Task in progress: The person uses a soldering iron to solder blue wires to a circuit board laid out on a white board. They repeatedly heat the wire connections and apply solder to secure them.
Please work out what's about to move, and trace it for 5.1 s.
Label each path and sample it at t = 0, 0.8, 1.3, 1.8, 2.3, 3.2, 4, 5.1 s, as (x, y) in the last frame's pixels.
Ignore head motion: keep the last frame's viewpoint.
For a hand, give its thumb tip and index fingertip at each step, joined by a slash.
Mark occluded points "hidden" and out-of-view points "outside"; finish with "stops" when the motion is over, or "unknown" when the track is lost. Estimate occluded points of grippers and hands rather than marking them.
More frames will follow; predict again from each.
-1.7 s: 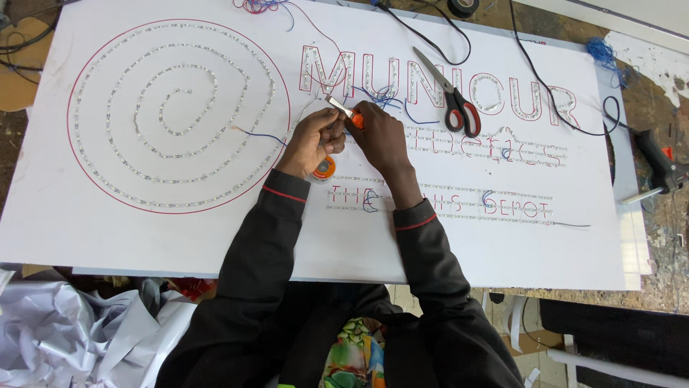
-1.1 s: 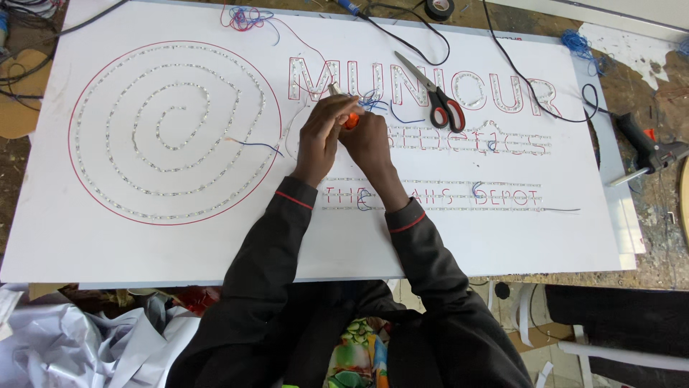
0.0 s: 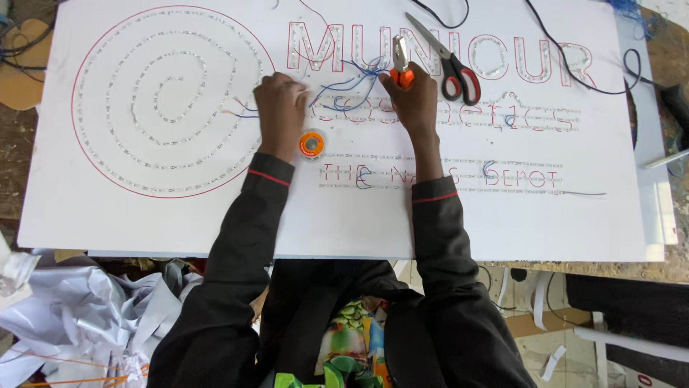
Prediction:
orange-handled pliers: (402, 71) (360, 80) (358, 84) (343, 93) (324, 39) (340, 79) hidden (398, 66)
short blue wire: hidden (309, 60) (313, 69) (301, 69) (266, 53) (322, 85) hidden (223, 107)
left hand: (306, 94)/(308, 89) (325, 63)/(323, 64) (331, 66)/(329, 67) (293, 66)/(312, 67) (277, 57)/(266, 54) (318, 79)/(328, 87) (251, 86)/(269, 102) (317, 93)/(323, 98)
right hand: (382, 75)/(400, 87) (358, 91)/(361, 88) (351, 92)/(356, 82) (335, 102)/(347, 100) (321, 57)/(332, 59) (339, 89)/(343, 79) unknown

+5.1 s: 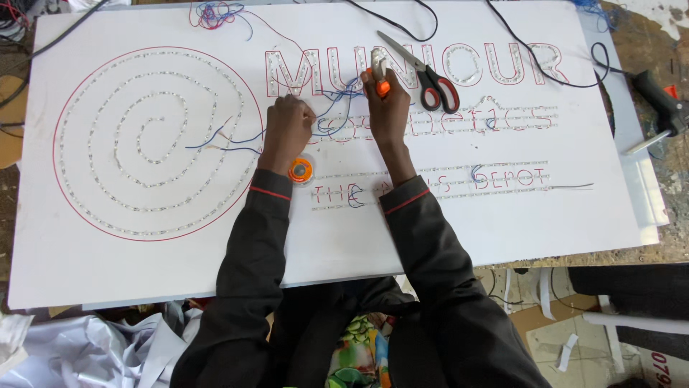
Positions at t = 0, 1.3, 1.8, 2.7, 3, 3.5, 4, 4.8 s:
orange-handled pliers: (381, 83) (338, 99) (324, 108) (358, 80) (336, 104) (322, 109) (306, 78) (308, 101)
short blue wire: hidden (290, 90) (270, 83) (242, 102) (257, 71) (277, 93) (255, 67) (256, 94)
left hand: (305, 116)/(311, 119) (315, 94)/(313, 95) (281, 96)/(290, 89) (248, 107)/(255, 101) (263, 81)/(269, 75) (284, 97)/(280, 91) (264, 76)/(259, 75) (261, 94)/(256, 86)
right hand: (365, 74)/(375, 92) (331, 106)/(334, 97) (313, 111)/(325, 116) (346, 82)/(355, 73) (324, 105)/(333, 93) (316, 112)/(324, 104) (295, 84)/(312, 89) (292, 102)/(303, 99)

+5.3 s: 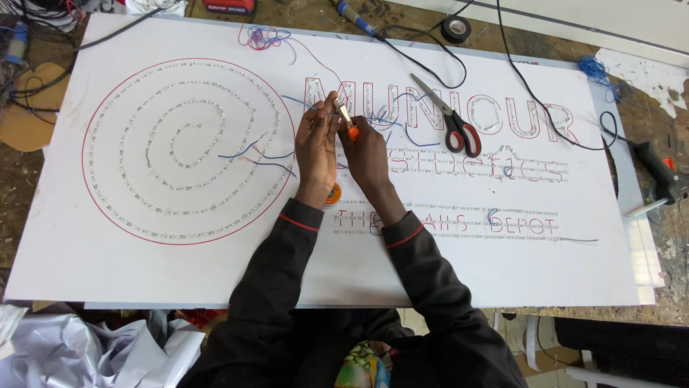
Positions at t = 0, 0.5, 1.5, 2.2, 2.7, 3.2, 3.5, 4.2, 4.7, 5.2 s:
orange-handled pliers: (351, 128) (346, 135) (369, 123) (357, 129) (353, 130) (353, 128) (352, 130) (355, 130) (379, 96) (367, 139)
short blue wire: (313, 107) (311, 117) (340, 121) (340, 129) (336, 128) (336, 128) (335, 130) (336, 134) (355, 143) (352, 137)
left hand: (322, 112)/(323, 102) (304, 114)/(326, 100) (340, 117)/(351, 127) (342, 124)/(347, 137) (342, 125)/(346, 138) (339, 126)/(344, 138) (339, 126)/(345, 137) (342, 125)/(342, 137) (355, 136)/(362, 147) (350, 133)/(360, 141)
right hand: (341, 129)/(347, 125) (337, 134)/(345, 142) (354, 123)/(363, 117) (347, 129)/(351, 121) (347, 132)/(350, 125) (347, 130)/(351, 124) (343, 130)/(351, 126) (345, 132)/(354, 129) (371, 99)/(383, 109) (358, 138)/(364, 128)

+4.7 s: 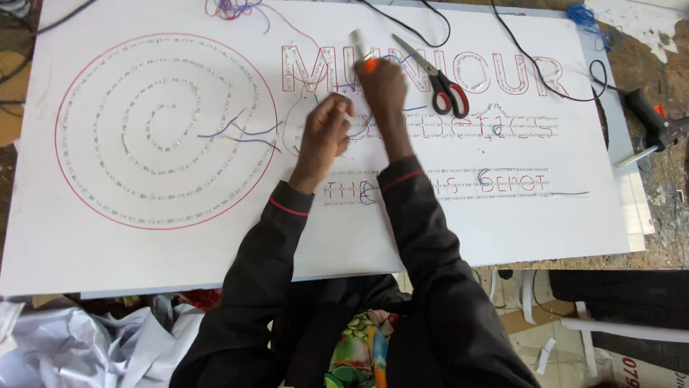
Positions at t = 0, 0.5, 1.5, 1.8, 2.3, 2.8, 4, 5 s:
orange-handled pliers: (368, 61) (359, 108) (336, 83) (319, 72) (340, 89) (349, 104) (404, 96) (421, 104)
short blue wire: (346, 111) (342, 105) (323, 91) (296, 87) (303, 110) (328, 105) (322, 139) (234, 133)
left hand: (345, 104)/(353, 114) (340, 102)/(351, 109) (320, 85)/(328, 92) (307, 89)/(315, 97) (296, 107)/(304, 124) (327, 104)/(338, 113) (312, 132)/(326, 132) (268, 126)/(264, 115)
right hand: (359, 65)/(373, 75) (349, 107)/(355, 97) (334, 87)/(343, 90) (327, 68)/(336, 76) (318, 95)/(338, 99) (336, 107)/(338, 100) (386, 87)/(402, 102) (405, 90)/(411, 95)

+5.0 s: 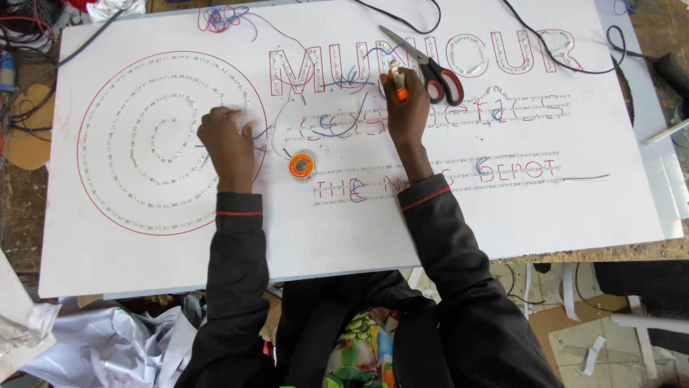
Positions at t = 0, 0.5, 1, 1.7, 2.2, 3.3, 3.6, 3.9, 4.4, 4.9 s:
orange-handled pliers: (401, 89) (397, 91) (390, 95) (404, 84) (394, 87) (368, 101) (368, 101) (370, 98) (322, 89) (297, 75)
short blue wire: hidden hidden (325, 70) (321, 67) (318, 65) (325, 101) (327, 103) (329, 98) (257, 90) (245, 84)
left hand: (254, 126)/(248, 115) (340, 129)/(340, 131) (305, 100)/(307, 91) (320, 85)/(321, 82) (311, 75)/(312, 68) (347, 90)/(343, 90) (348, 93)/(345, 93) (346, 93)/(345, 89) (263, 95)/(284, 91) (252, 79)/(252, 82)
right hand: (383, 76)/(390, 81) (381, 83)/(390, 73) (376, 85)/(386, 72) (391, 79)/(393, 78) (380, 81)/(388, 70) (353, 95)/(356, 97) (352, 96)/(356, 99) (352, 95)/(358, 102) (304, 94)/(325, 99) (298, 76)/(314, 80)

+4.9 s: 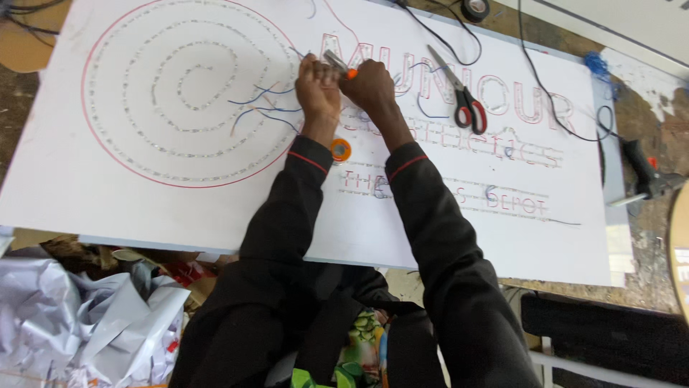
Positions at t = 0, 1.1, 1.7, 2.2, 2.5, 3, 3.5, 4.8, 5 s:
orange-handled pliers: (348, 71) (371, 95) (359, 85) (426, 68) (374, 112) (364, 97) (445, 97) (439, 104) (417, 111)
short blue wire: (311, 65) (356, 90) (350, 90) (332, 94) (354, 113) (350, 105) (279, 112) (273, 127) (273, 127)
left hand: (314, 62)/(316, 64) (358, 94)/(364, 100) (352, 89)/(358, 94) (330, 96)/(335, 112) (357, 120)/(361, 127) (351, 110)/(349, 121) (282, 110)/(284, 111) (364, 79)/(363, 83) (360, 78)/(357, 76)
right hand: (349, 72)/(362, 80) (366, 100)/(371, 92) (358, 90)/(369, 87) (403, 74)/(422, 86) (363, 114)/(370, 110) (356, 103)/(371, 114) (422, 84)/(439, 103) (432, 96)/(416, 107) (405, 105)/(409, 117)

